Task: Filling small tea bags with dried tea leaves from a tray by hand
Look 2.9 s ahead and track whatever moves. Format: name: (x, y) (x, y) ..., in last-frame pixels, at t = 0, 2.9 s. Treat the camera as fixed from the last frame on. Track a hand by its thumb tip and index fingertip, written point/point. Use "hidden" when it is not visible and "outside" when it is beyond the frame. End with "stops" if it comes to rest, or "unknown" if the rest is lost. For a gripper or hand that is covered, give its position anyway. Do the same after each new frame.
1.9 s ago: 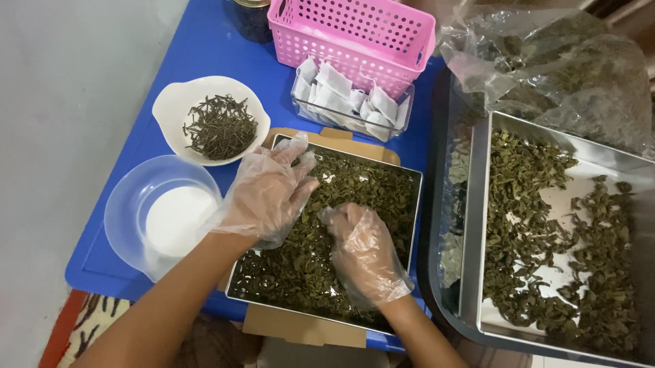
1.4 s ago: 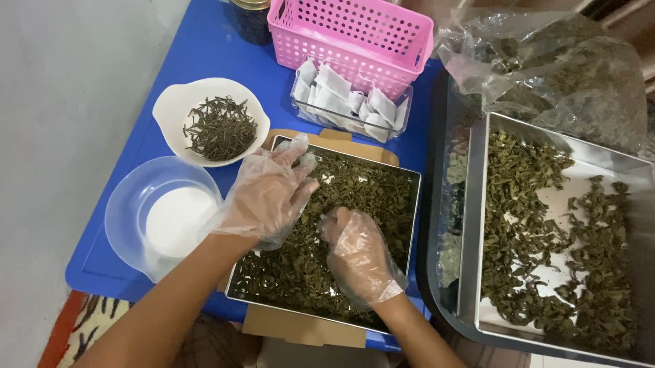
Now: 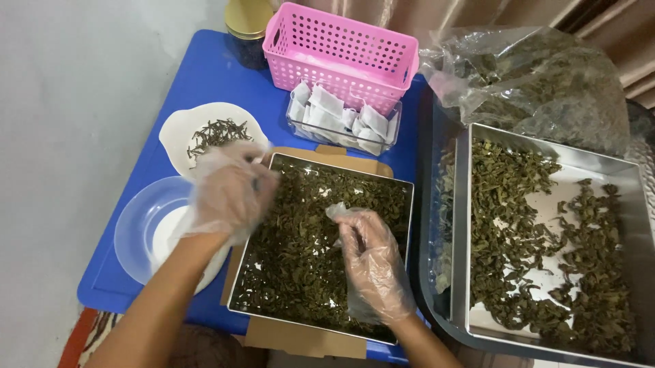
left hand: (271, 175)/(261, 190) (278, 180)/(308, 179)
right hand: (344, 228)/(334, 221) (379, 245)/(363, 222)

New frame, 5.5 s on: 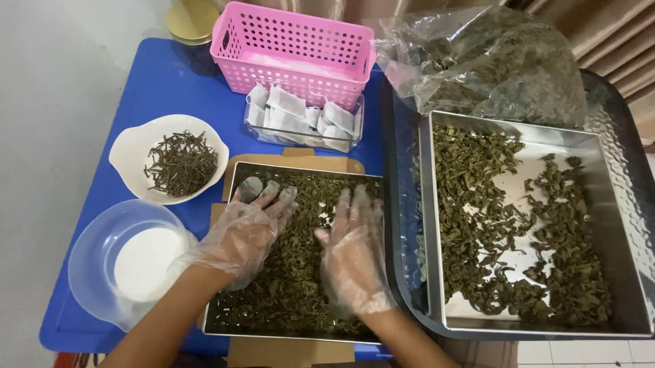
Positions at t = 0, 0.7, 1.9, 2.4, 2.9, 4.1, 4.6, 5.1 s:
left hand: (236, 190)/(279, 187) (235, 188)/(280, 188) (237, 194)/(273, 190) (233, 187)/(277, 187) (235, 190)/(278, 191) (251, 215)/(279, 199) (235, 190)/(280, 189) (239, 188)/(282, 191)
right hand: (312, 227)/(344, 194) (314, 224)/(342, 194) (330, 236)/(343, 206) (330, 240)/(346, 227) (331, 203)/(323, 229) (324, 233)/(323, 229) (325, 195)/(324, 205) (331, 197)/(335, 201)

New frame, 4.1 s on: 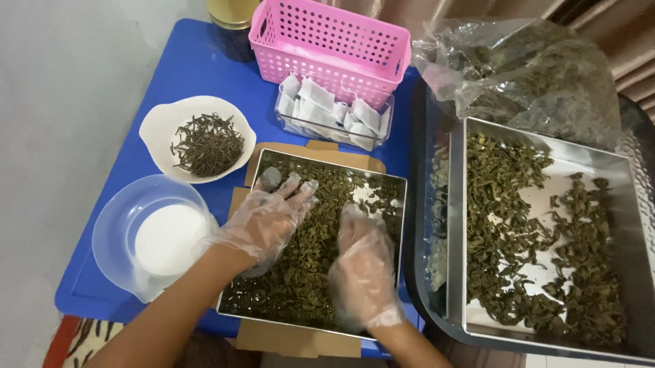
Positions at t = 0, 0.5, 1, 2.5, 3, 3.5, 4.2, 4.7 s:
left hand: (269, 202)/(298, 190) (256, 176)/(300, 179) (261, 174)/(302, 182) (261, 176)/(301, 182) (266, 172)/(302, 179) (267, 166)/(310, 181) (265, 185)/(279, 172) (265, 181)/(312, 192)
right hand: (346, 226)/(345, 222) (350, 189)/(347, 198) (354, 192)/(357, 196) (374, 208)/(369, 210) (380, 195)/(379, 188) (372, 211)/(361, 211) (363, 215)/(374, 206) (355, 211)/(350, 217)

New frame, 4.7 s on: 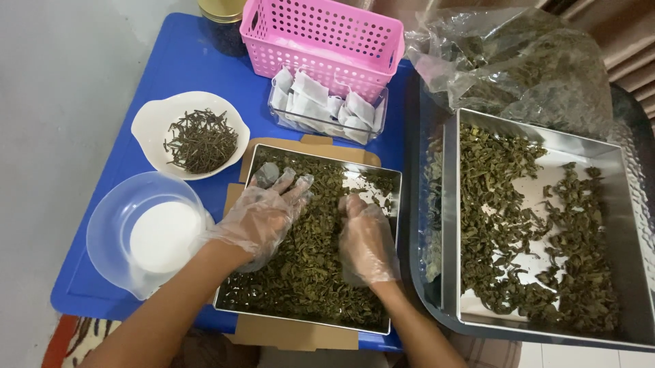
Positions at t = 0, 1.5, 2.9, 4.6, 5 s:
left hand: (262, 178)/(309, 189) (344, 244)/(368, 243) (296, 215)/(330, 217) (278, 197)/(301, 207) (268, 206)/(307, 202)
right hand: (352, 207)/(347, 213) (442, 326)/(436, 284) (303, 287)/(305, 269) (357, 237)/(377, 214) (363, 255)/(354, 240)

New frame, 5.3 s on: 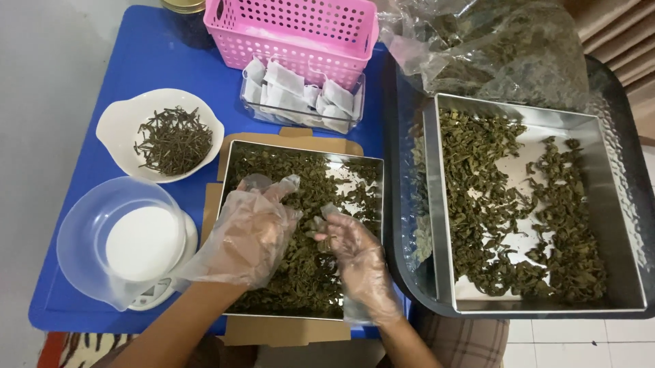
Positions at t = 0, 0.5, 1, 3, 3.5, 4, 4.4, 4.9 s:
thin dark tea stem: hidden hidden hidden hidden hidden hidden (320, 185) (302, 194)
left hand: (246, 198)/(298, 189) (285, 217)/(297, 190) (318, 255)/(282, 255) (268, 190)/(275, 171) (264, 184)/(271, 169) (261, 188)/(267, 175) (275, 191)/(274, 162) (301, 209)/(301, 197)
right hand: (334, 239)/(328, 219) (324, 245)/(328, 226) (329, 239)/(328, 227) (320, 194)/(334, 183) (310, 197)/(316, 191) (344, 200)/(336, 187) (316, 190)/(319, 191) (306, 197)/(306, 197)

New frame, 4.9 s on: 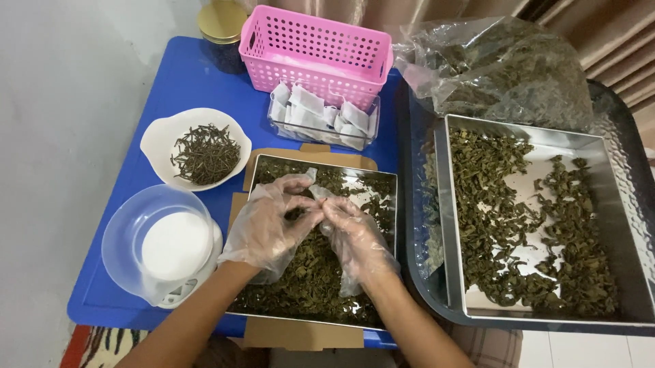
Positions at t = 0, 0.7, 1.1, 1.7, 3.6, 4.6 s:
left hand: (320, 216)/(319, 206) (185, 139)/(172, 163) (231, 159)/(210, 126) (310, 262)/(307, 258) (286, 263)/(293, 207) (270, 208)/(272, 197)
right hand: (325, 206)/(324, 206) (322, 241)/(305, 216) (357, 286)/(288, 233) (339, 232)/(329, 199) (334, 236)/(325, 210) (326, 238)/(317, 231)

